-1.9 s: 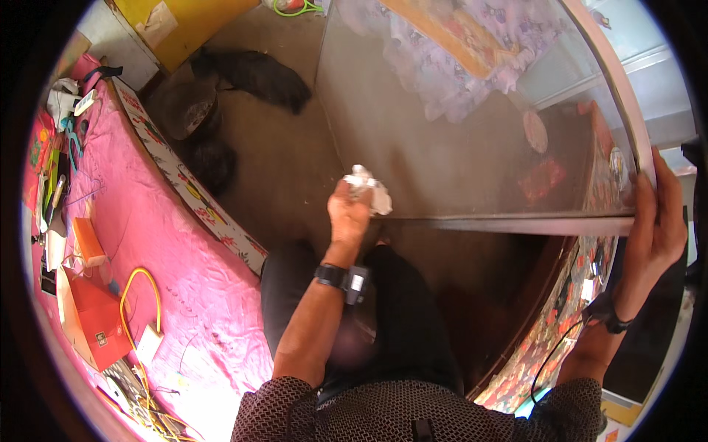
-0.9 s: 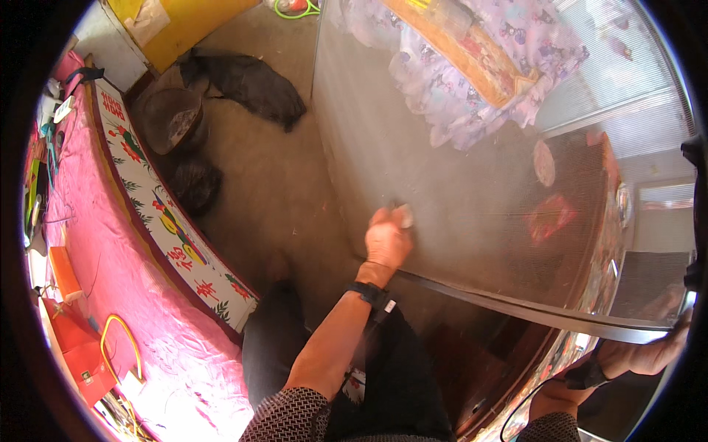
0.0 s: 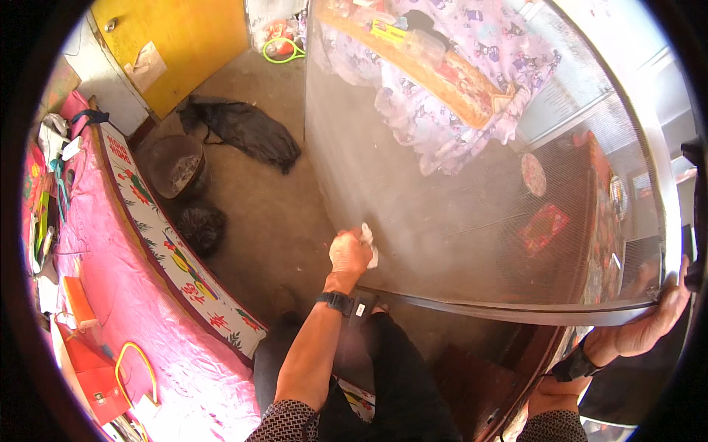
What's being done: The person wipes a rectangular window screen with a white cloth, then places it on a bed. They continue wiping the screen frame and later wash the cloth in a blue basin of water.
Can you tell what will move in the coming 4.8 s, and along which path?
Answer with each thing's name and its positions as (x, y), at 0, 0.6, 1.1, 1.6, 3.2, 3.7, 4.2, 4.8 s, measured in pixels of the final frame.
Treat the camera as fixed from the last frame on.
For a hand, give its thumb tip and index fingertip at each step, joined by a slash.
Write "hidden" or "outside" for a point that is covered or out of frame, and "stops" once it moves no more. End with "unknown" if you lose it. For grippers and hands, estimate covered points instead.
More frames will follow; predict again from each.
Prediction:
metal-framed window screen: (459, 171) (460, 165) (452, 165) (455, 164) hidden hidden (437, 182) (439, 188)
crumpled white cloth: (367, 245) (369, 223) (417, 145) (359, 248) (384, 209) (362, 215) (353, 272) (330, 319)
left hand: (367, 239)/(364, 225) (366, 230)/(363, 223) (403, 165)/(405, 144) (357, 256)/(356, 251) (379, 217)/(379, 209) (362, 218)/(358, 214) (349, 265)/(346, 262) (319, 309)/(322, 304)

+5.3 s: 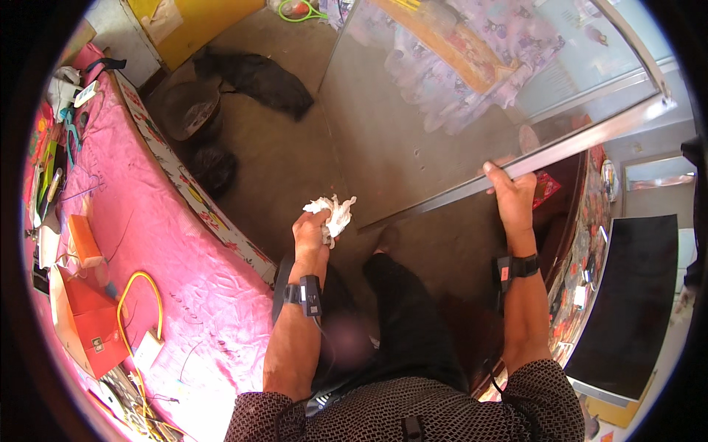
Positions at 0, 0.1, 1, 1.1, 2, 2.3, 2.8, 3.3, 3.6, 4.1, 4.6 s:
metal-framed window screen: (454, 94) (452, 88) (426, 94) (415, 100) (348, 141) (354, 149) (373, 133) (357, 115) (347, 117) (355, 115) (365, 109)
right hand: (488, 162)/(487, 166) (502, 144)/(501, 150) outside outside (370, 113)/(379, 103) (454, 187)/(464, 176) (478, 149)/(493, 151) (387, 87)/(405, 97) (425, 137)/(443, 132) (477, 207)/(490, 210) (446, 170)/(460, 176)

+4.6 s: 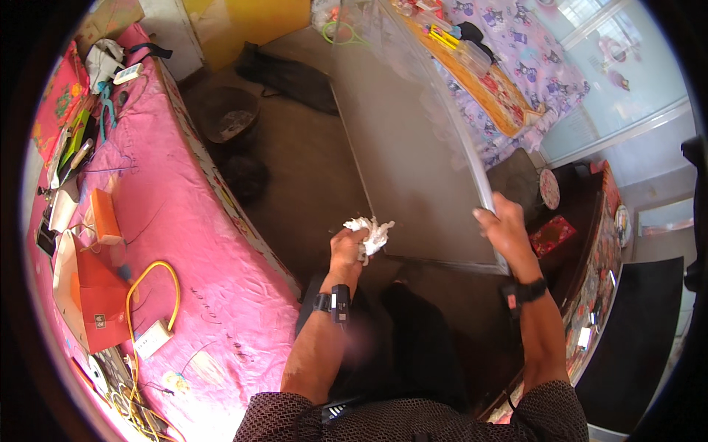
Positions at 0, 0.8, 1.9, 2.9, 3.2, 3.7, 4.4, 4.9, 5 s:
metal-framed window screen: (409, 144) (410, 140) (415, 147) (407, 128) (406, 134) (409, 136) (414, 144) stops
crumpled white cloth: (372, 235) (441, 214) (407, 139) (466, 203) (446, 235) (410, 179) (396, 186) (415, 215) (398, 244)
left hand: (366, 225)/(367, 226) (434, 217)/(430, 206) (406, 145)/(402, 141) (450, 204)/(465, 192) (437, 238)/(448, 226) (408, 176)/(406, 173) (395, 187)/(391, 180) (407, 221)/(409, 215) (399, 235)/(397, 232)
right hand: (477, 209)/(488, 215) (474, 255)/(478, 247) (476, 255)/(481, 248) (463, 246)/(473, 243) (465, 246)/(473, 243) (473, 245)/(483, 245) stops

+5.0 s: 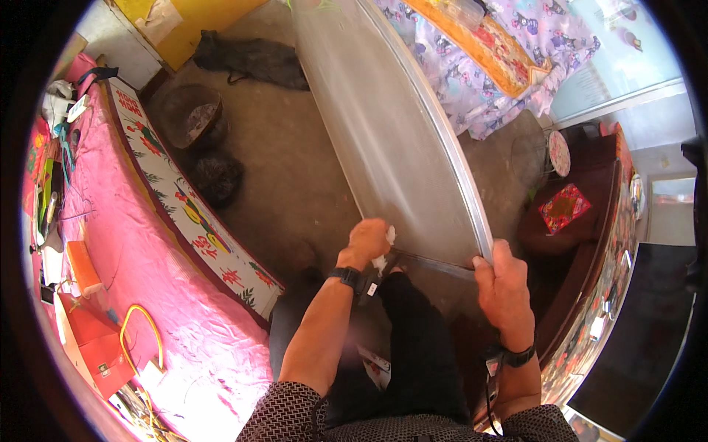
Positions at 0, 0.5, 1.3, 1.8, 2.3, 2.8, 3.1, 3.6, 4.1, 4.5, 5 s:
metal-framed window screen: (387, 127) (388, 133) (395, 133) (394, 142) (418, 154) (412, 139) (403, 126) (373, 115) (341, 121) (346, 125) (356, 126)
crumpled white cloth: (386, 242) (403, 154) (411, 244) (396, 246) (387, 228) (383, 205) (420, 177) (388, 317) (352, 333) (352, 325) (350, 331)
left hand: (386, 232)/(384, 228) (398, 171)/(397, 157) (411, 239)/(409, 235) (391, 229)/(387, 226) (379, 227)/(377, 222) (379, 203)/(373, 199) (405, 197)/(410, 182) (372, 313)/(374, 299) (348, 326)/(358, 309) (350, 318)/(358, 303) (346, 324)/(357, 304)
right hand: (477, 260)/(485, 256) (480, 258)/(484, 250) (495, 247)/(498, 247) (497, 252)/(496, 249) (512, 250)/(510, 244) (508, 247)/(505, 242) (497, 247)/(499, 246) (475, 244)/(486, 244) (463, 236)/(472, 233) (470, 244)/(479, 240) (466, 249)/(476, 244)

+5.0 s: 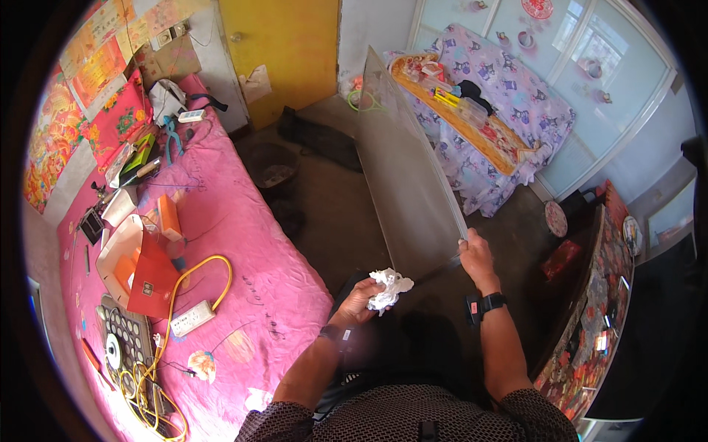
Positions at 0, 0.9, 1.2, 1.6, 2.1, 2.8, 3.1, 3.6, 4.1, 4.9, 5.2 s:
metal-framed window screen: (404, 171) (400, 171) (398, 176) (396, 182) (391, 176) (398, 174) (399, 175) (421, 154) (499, 87) (484, 103) (457, 120)
crumpled white cloth: (388, 290) (388, 288) (383, 286) (273, 268) (212, 243) (207, 235) stops
left hand: (387, 283)/(394, 276) (388, 283)/(393, 277) (383, 281)/(388, 273) (277, 266)/(280, 262) (212, 242)/(219, 241) (291, 288)/(291, 289) (291, 290)/(291, 291) (290, 289)/(289, 291) (304, 263)/(301, 263) (224, 78)/(249, 111) (214, 90)/(237, 106)
right hand: (461, 239)/(467, 238) (459, 241)/(464, 241) (460, 241)/(465, 240) (464, 240)/(465, 240) (465, 240)/(467, 241) (453, 231)/(458, 227) (447, 201)/(456, 194) (498, 206)/(502, 195) (591, 244)/(595, 231) (637, 295)/(641, 272) (624, 287)/(625, 267)

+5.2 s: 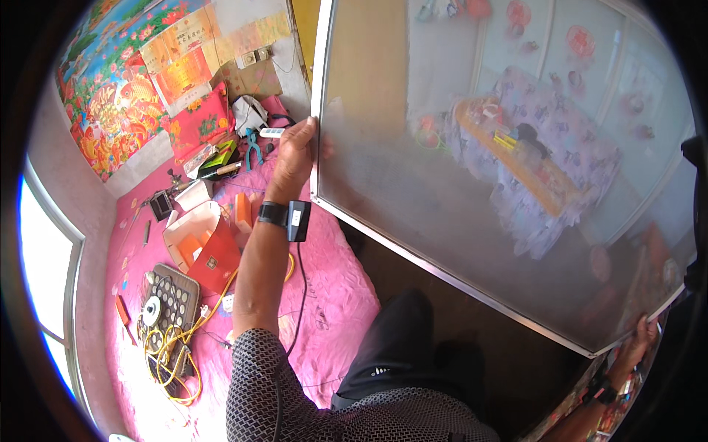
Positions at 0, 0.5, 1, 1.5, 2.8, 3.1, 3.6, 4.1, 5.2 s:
metal-framed window screen: (487, 149) (457, 166) (460, 167) (440, 161) (443, 187) (431, 194) (449, 214) (445, 216) (433, 142)
left hand: (311, 112)/(327, 128) (283, 136)/(301, 150) (272, 153)/(287, 169) (279, 175)/(279, 181) (321, 227)/(342, 227) (321, 227)/(339, 230) (315, 217)/(334, 221) (306, 223)/(322, 223) (320, 224)/(331, 228)
right hand: (647, 314)/(651, 295) (643, 311)/(645, 293) (625, 317)/(630, 297) (591, 300)/(591, 280) (567, 297)/(565, 284) (606, 271)/(601, 235) (647, 253)/(621, 229) (634, 227)/(606, 214) (485, 324)/(490, 311)

